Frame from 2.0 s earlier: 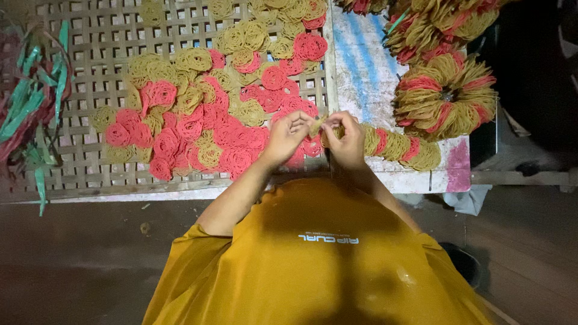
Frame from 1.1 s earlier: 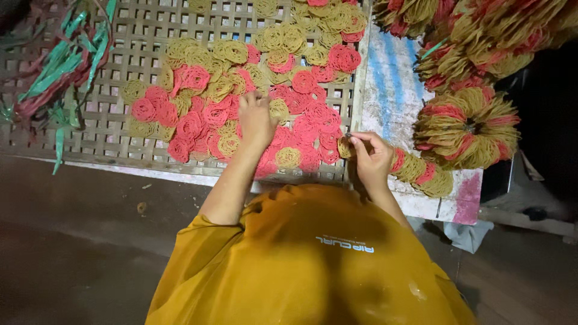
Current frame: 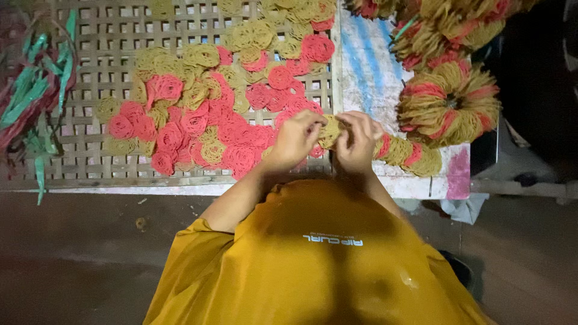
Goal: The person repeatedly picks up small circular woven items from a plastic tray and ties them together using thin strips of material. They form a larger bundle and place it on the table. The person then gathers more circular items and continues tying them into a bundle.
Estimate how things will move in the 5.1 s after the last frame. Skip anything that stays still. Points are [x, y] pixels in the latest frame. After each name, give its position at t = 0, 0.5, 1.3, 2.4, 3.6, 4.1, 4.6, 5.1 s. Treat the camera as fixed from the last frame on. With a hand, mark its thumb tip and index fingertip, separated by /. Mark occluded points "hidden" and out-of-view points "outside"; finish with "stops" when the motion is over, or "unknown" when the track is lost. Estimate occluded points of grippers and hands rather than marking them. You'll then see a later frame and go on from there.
yellow woven disc: [261, 34] [261, 34] [319, 111] [327, 135] hidden hidden hidden hidden
yellow woven disc: [288, 48] [288, 48] [288, 48] [288, 48] [325, 122] [335, 132] [325, 134] hidden
red woven disc: [280, 77] [280, 77] [280, 77] [280, 77] [280, 77] [280, 77] [279, 72] [316, 112]
left hand: [318, 127]/[324, 121] [288, 68]/[287, 45] [310, 113]/[319, 109] [287, 57]/[293, 39] [319, 122]/[327, 114] [328, 125]/[327, 114] [272, 78]/[282, 66] [311, 119]/[313, 110]
right hand: [344, 130]/[339, 116] [338, 127]/[339, 124] [325, 120]/[328, 120] [336, 121]/[335, 118] [332, 122]/[330, 123] [331, 132]/[339, 115] [332, 121]/[334, 121] [324, 119]/[326, 118]

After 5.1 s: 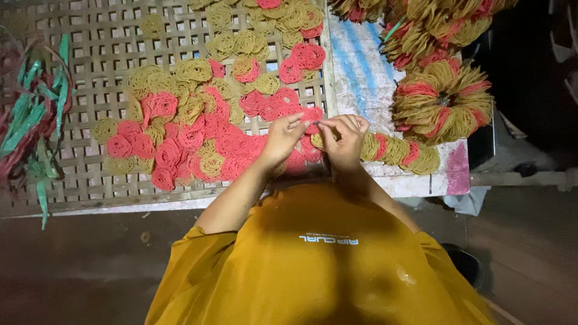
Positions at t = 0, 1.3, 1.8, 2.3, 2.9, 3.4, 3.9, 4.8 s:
red woven disc: [311, 118] [319, 135] [319, 138] hidden hidden hidden hidden hidden
red woven disc: [286, 99] hidden [279, 98] [312, 117] [318, 130] [325, 143] hidden hidden
yellow woven disc: [252, 43] [252, 43] [252, 43] [252, 43] [252, 43] [252, 43] [252, 43] [303, 110]
left hand: [307, 125]/[308, 116] [289, 110]/[296, 89] [273, 90]/[273, 85] [304, 119]/[303, 111] [306, 129]/[310, 126] [316, 143]/[320, 129] [323, 147]/[328, 135] [294, 113]/[299, 103]
right hand: [320, 124]/[322, 124] [331, 129]/[332, 127] [330, 129]/[328, 123] [319, 124]/[322, 122] [333, 130]/[324, 125] [328, 138]/[324, 134] [320, 137]/[323, 139] [316, 120]/[317, 117]

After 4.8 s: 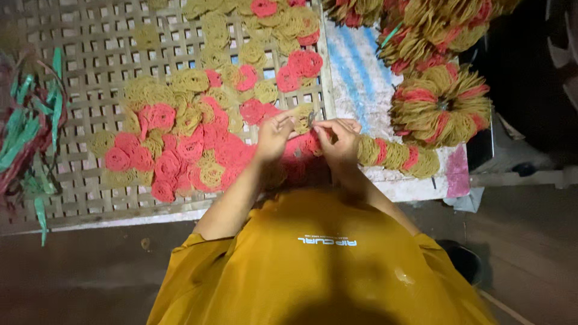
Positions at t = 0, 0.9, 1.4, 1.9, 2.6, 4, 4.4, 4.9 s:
yellow woven disc: [302, 117] [313, 138] [315, 143] hidden hidden hidden hidden hidden
yellow woven disc: [231, 76] [231, 76] [231, 76] [261, 95] [300, 121] [302, 134] stops
left hand: [293, 119]/[298, 109] [306, 136]/[309, 128] [224, 77]/[226, 63] [252, 92]/[248, 75] [294, 124]/[301, 112] [301, 132]/[307, 125] [303, 136]/[307, 128] [293, 132]/[300, 125]
right hand: [316, 128]/[317, 125] [319, 140]/[318, 129] [320, 131]/[319, 130] [313, 132]/[314, 130] [311, 132]/[315, 132] [309, 142]/[310, 138] [310, 138]/[316, 131] [312, 137]/[315, 138]

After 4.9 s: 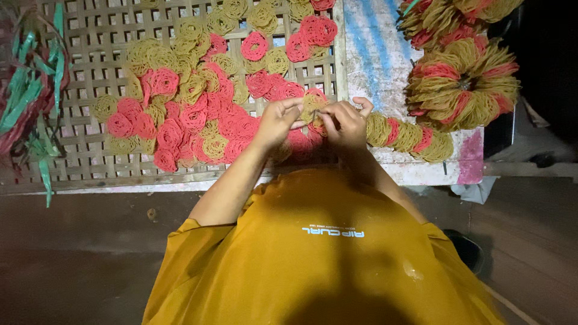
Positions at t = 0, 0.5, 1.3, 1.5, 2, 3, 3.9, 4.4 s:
yellow woven disc: [312, 108] [317, 110] [321, 114] [323, 115] [315, 107] [324, 107] [320, 125] [320, 119]
left hand: [300, 107]/[309, 100] [311, 115]/[316, 96] [312, 110]/[312, 110] [311, 109]/[313, 109] [308, 111]/[303, 89] [313, 113]/[316, 107] [315, 109]/[312, 100] [276, 66]/[280, 53]
right hand: [320, 112]/[323, 113] [319, 113]/[320, 113] [311, 123]/[319, 104] [314, 115]/[321, 101] [325, 109]/[326, 110] [327, 109]/[330, 88] [324, 109]/[323, 106] [328, 107]/[326, 105]

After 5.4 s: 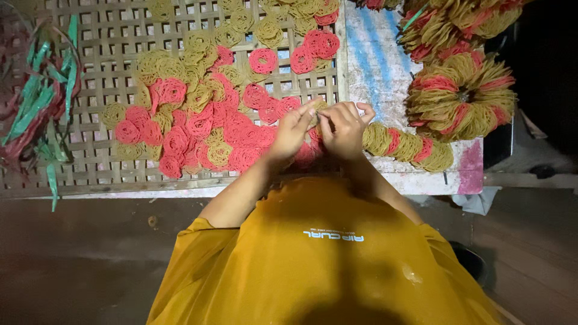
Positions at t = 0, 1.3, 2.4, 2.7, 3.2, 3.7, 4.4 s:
yellow woven disc: [318, 110] [323, 123] [319, 125] [319, 125] hidden hidden hidden
yellow woven disc: [267, 32] [267, 32] [267, 32] [272, 28] [310, 95] [318, 118] [322, 115]
left hand: [313, 110]/[322, 101] [317, 128]/[320, 128] [274, 67]/[275, 56] [269, 31]/[269, 13] [301, 96]/[310, 92] [315, 107]/[318, 101] [299, 69]/[301, 52]

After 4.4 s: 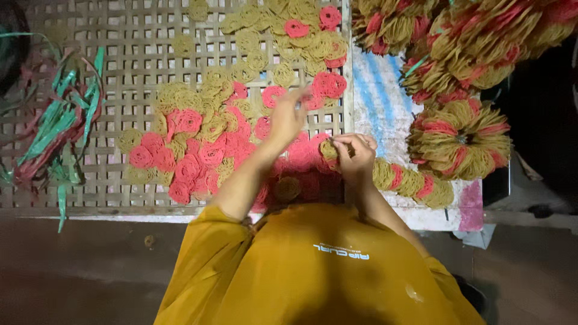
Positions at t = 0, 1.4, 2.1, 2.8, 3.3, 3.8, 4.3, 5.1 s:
yellow woven disc: [284, 74] [318, 141] [319, 145] [322, 147] [318, 143] [322, 143] [323, 147] [325, 162]
left hand: [308, 105]/[310, 90] [314, 133]/[323, 127] [318, 142]/[322, 131] [319, 143]/[326, 132] [310, 147]/[319, 127] [315, 146]/[320, 131] [318, 152]/[321, 129] [227, 124]/[217, 105]
right hand: [336, 142]/[336, 142] [326, 144]/[328, 144] [325, 147]/[328, 146] [328, 147]/[330, 148] [330, 146]/[333, 146] [326, 154]/[328, 153] [327, 150]/[327, 150] [328, 151]/[331, 150]

